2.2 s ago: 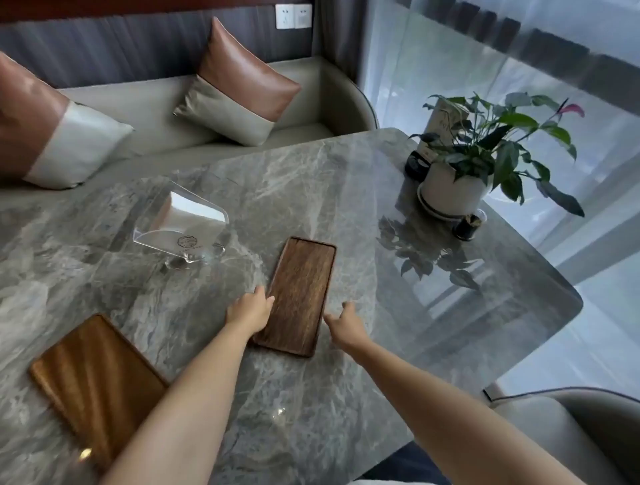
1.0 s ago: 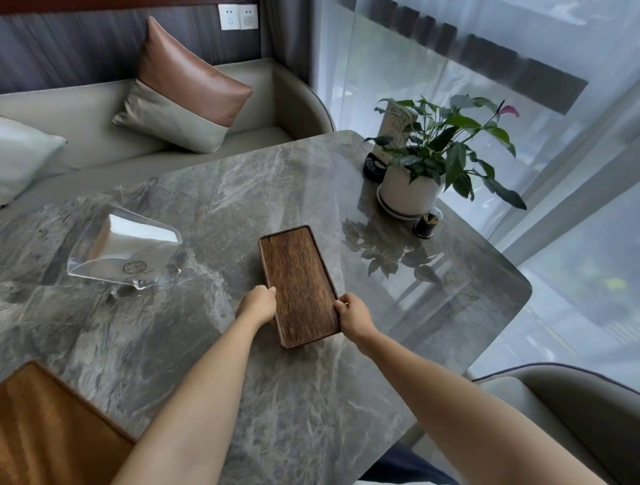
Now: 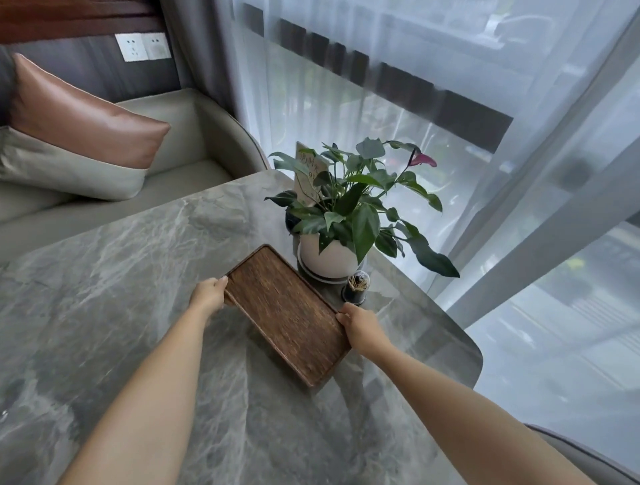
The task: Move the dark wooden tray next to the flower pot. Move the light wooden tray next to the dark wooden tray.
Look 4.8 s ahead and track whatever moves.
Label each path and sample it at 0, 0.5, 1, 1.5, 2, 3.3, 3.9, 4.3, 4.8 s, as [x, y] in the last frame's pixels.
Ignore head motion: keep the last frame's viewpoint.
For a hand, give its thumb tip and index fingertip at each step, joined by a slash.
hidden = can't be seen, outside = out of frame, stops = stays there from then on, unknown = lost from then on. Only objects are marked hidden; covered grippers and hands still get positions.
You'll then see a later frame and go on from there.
dark wooden tray: [288, 315] [290, 303] [293, 303] [295, 302] [292, 295] stops
left hand: [221, 276]/[224, 297] [233, 268]/[237, 286] [238, 266]/[231, 282] [241, 264]/[231, 275] [234, 285]/[218, 279] outside outside outside outside
right hand: [339, 313]/[339, 322] [336, 303]/[337, 307] [346, 305]/[337, 300] [343, 302]/[338, 299] [335, 296]/[335, 295] outside outside outside outside

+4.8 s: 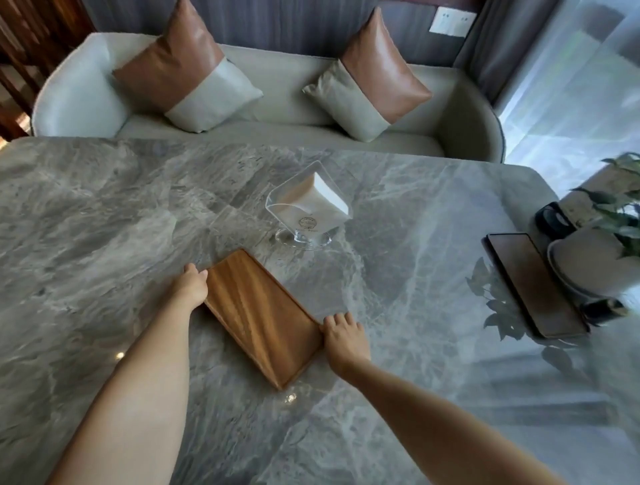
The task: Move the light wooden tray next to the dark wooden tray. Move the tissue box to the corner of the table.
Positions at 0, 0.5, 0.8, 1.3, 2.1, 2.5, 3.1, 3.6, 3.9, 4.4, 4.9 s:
light wooden tray: [262, 317] [386, 317] [446, 316] [477, 295] [481, 285] [484, 285] [490, 285] stops
left hand: [201, 270]/[190, 277] [325, 268]/[312, 279] [392, 259]/[378, 265] [438, 236]/[419, 239] [450, 228]/[436, 231] [451, 228]/[438, 230] [457, 227]/[440, 221] [441, 190]/[436, 159] [379, 157]/[371, 116] [284, 212]/[262, 155] [291, 223]/[285, 190]
right hand: [326, 322]/[326, 322] [462, 334]/[453, 331] [508, 339]/[508, 349] [530, 328]/[537, 339] [532, 334]/[529, 327] [533, 322]/[534, 320] [544, 321]/[536, 315] [499, 229]/[522, 206] [420, 191]/[441, 156] [327, 213]/[343, 169] [334, 224]/[341, 183]

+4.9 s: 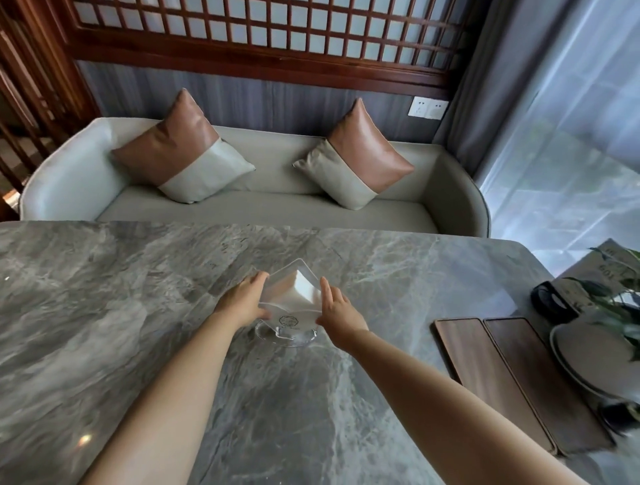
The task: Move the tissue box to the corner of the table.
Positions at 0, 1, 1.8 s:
clear acrylic tissue box: [291, 301] [522, 351] outside
left hand: [270, 318]/[265, 281] [525, 362]/[519, 317] outside
right hand: [316, 320]/[324, 275] [590, 392]/[611, 348] outside

